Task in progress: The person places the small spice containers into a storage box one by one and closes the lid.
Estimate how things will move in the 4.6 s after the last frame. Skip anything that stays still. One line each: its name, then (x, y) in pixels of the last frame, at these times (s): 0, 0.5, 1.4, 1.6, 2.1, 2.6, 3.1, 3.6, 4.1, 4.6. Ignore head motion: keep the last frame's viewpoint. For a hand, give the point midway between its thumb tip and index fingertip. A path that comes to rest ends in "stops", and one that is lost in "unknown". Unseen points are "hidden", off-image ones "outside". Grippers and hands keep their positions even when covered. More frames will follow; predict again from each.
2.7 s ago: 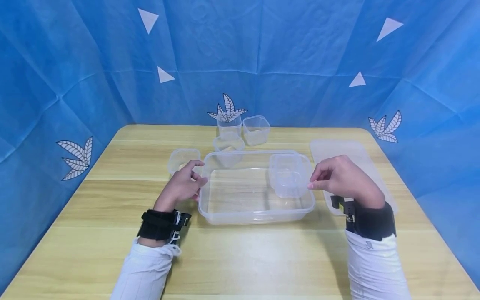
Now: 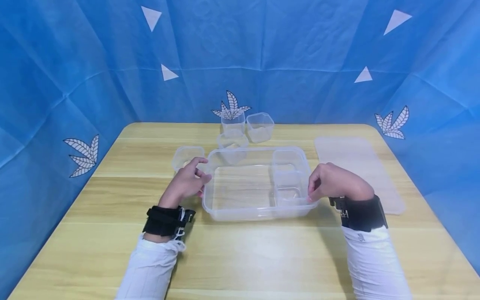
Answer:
left hand: (205, 169) (204, 169) (205, 169) (205, 169) (204, 169) (203, 169) (197, 165) (192, 171) stops
right hand: (305, 200) (306, 201) (308, 202) (308, 202) (302, 184) (301, 169) stops

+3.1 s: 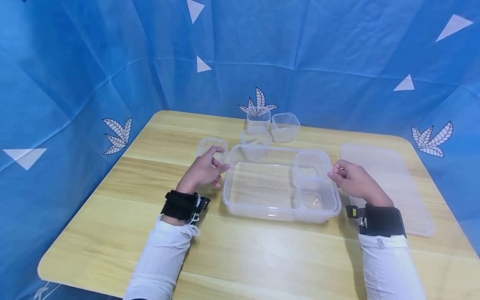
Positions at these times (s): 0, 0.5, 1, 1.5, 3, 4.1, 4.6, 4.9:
small clear plastic container: (212, 151) (212, 152) (216, 152) (215, 152) (213, 145) (214, 139) stops
left hand: (222, 158) (216, 163) (214, 164) (214, 161) (211, 154) (210, 151) stops

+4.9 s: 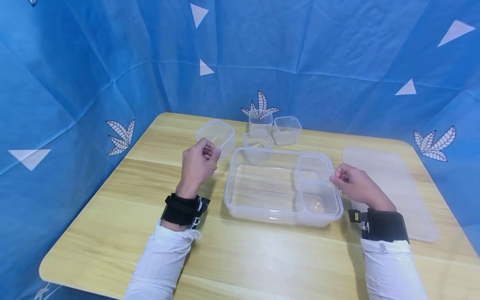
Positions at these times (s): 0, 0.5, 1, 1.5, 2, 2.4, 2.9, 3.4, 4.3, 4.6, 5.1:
small clear plastic container: (216, 139) (220, 138) (225, 138) (232, 139) (240, 142) (244, 145) (248, 146) (251, 149) (256, 147) (260, 148) (263, 148)
left hand: (211, 151) (214, 150) (216, 151) (222, 153) (230, 154) (233, 157) (235, 159) (238, 161) (244, 160) (246, 160) (248, 161)

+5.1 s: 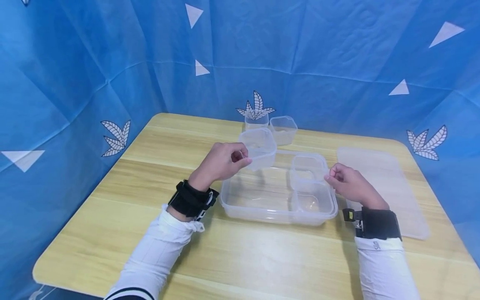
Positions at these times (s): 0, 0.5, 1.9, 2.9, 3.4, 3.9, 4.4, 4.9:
small clear plastic container: (258, 148) (264, 151) (276, 158) (277, 160) (278, 163) (279, 166) stops
left hand: (243, 161) (248, 163) (257, 167) (258, 171) (260, 172) stops

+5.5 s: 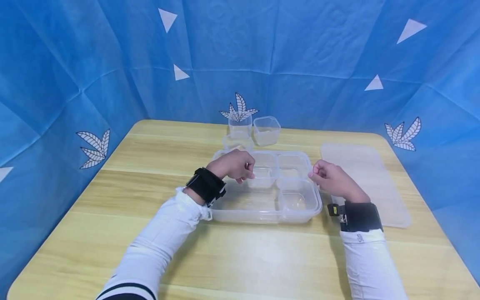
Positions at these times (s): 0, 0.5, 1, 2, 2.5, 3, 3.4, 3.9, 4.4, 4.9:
left hand: (246, 177) (246, 178) (246, 177) (249, 175) (249, 171) (247, 165) (242, 158) (233, 152) (230, 148) (226, 142)

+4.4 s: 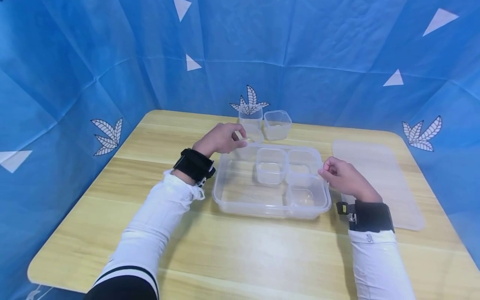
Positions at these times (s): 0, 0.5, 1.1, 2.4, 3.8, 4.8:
small clear plastic container: (248, 142) (248, 142) (248, 142) (248, 142) (247, 135) (246, 131)
left hand: (240, 142) (236, 136) (232, 135) (232, 140) (233, 137) (232, 134)

